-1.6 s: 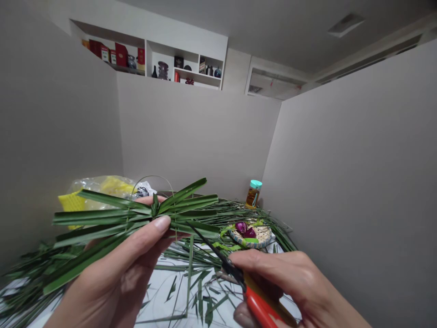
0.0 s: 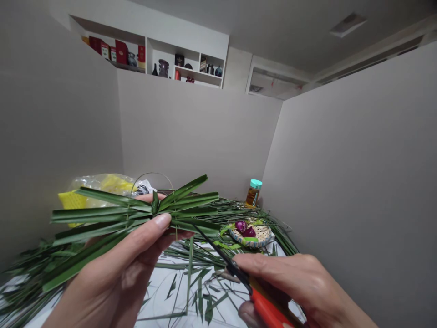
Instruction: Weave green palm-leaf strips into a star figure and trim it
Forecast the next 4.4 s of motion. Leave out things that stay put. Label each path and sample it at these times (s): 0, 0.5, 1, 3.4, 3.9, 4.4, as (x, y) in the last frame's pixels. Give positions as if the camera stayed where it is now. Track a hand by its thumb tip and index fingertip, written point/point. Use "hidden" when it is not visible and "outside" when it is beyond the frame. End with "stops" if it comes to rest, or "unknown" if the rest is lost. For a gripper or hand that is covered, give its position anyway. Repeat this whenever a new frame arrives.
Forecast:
red and yellow handled scissors: (249, 285) (248, 286) (246, 282) hidden (239, 280) (236, 280)
left hand: (170, 218)/(170, 215) (173, 225)/(173, 216) (168, 223)/(167, 217) (161, 223)/(165, 209) (159, 221)/(161, 211) (158, 225)/(156, 212)
right hand: (244, 295)/(228, 287) (209, 288)/(211, 258) (243, 297)/(228, 277) unknown

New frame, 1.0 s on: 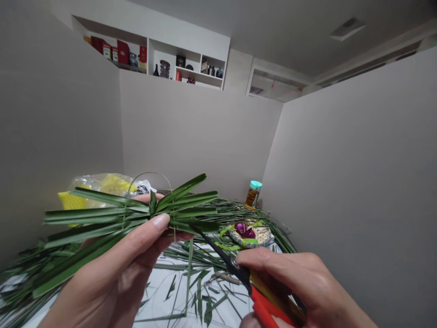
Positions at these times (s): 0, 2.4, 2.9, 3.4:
woven green palm-leaf star: (153, 211) (164, 212) (158, 211) (159, 210)
red and yellow handled scissors: (249, 283) hidden (243, 281) (239, 281)
left hand: (172, 223)/(169, 217) (163, 223)/(167, 209) (161, 221)/(163, 210) (160, 225)/(158, 212)

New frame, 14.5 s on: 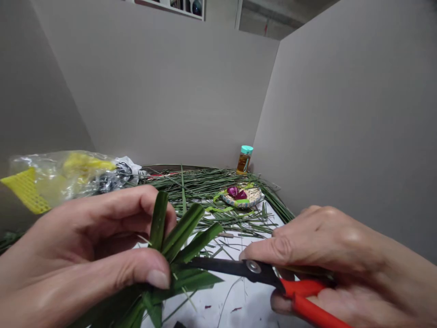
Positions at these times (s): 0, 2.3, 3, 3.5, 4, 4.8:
woven green palm-leaf star: (154, 278) (153, 270) (154, 269) (156, 270) (154, 262) (192, 267)
red and yellow handled scissors: (274, 277) (264, 280) (260, 279) (262, 279) (295, 244) (246, 212)
left hand: (149, 263)/(160, 234) (152, 257)/(154, 221) (153, 253)/(151, 230) (163, 262)/(155, 251) (169, 236)/(165, 208) (216, 225)/(215, 202)
right hand: (261, 293)/(257, 293) (262, 290)/(266, 305) (256, 294)/(273, 305) (270, 290)/(291, 314) (264, 264)/(257, 242) (214, 258)/(223, 206)

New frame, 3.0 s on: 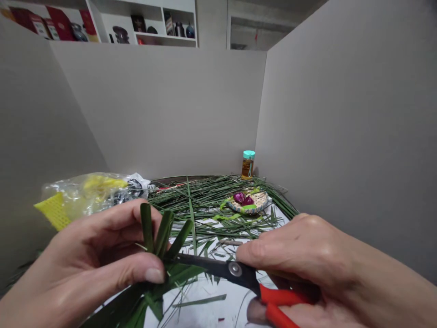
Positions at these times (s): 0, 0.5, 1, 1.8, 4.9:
woven green palm-leaf star: (153, 275) (152, 275) (151, 268) (185, 271) (360, 249)
red and yellow handled scissors: (254, 282) (255, 283) (277, 242) (232, 215) (372, 167)
left hand: (153, 260)/(150, 239) (160, 268)/(151, 257) (164, 243)/(162, 218) (205, 230)/(208, 209) unknown
right hand: (251, 299)/(265, 308) (264, 294)/(283, 317) (246, 264)/(243, 244) (202, 261)/(211, 212) (366, 218)/(335, 157)

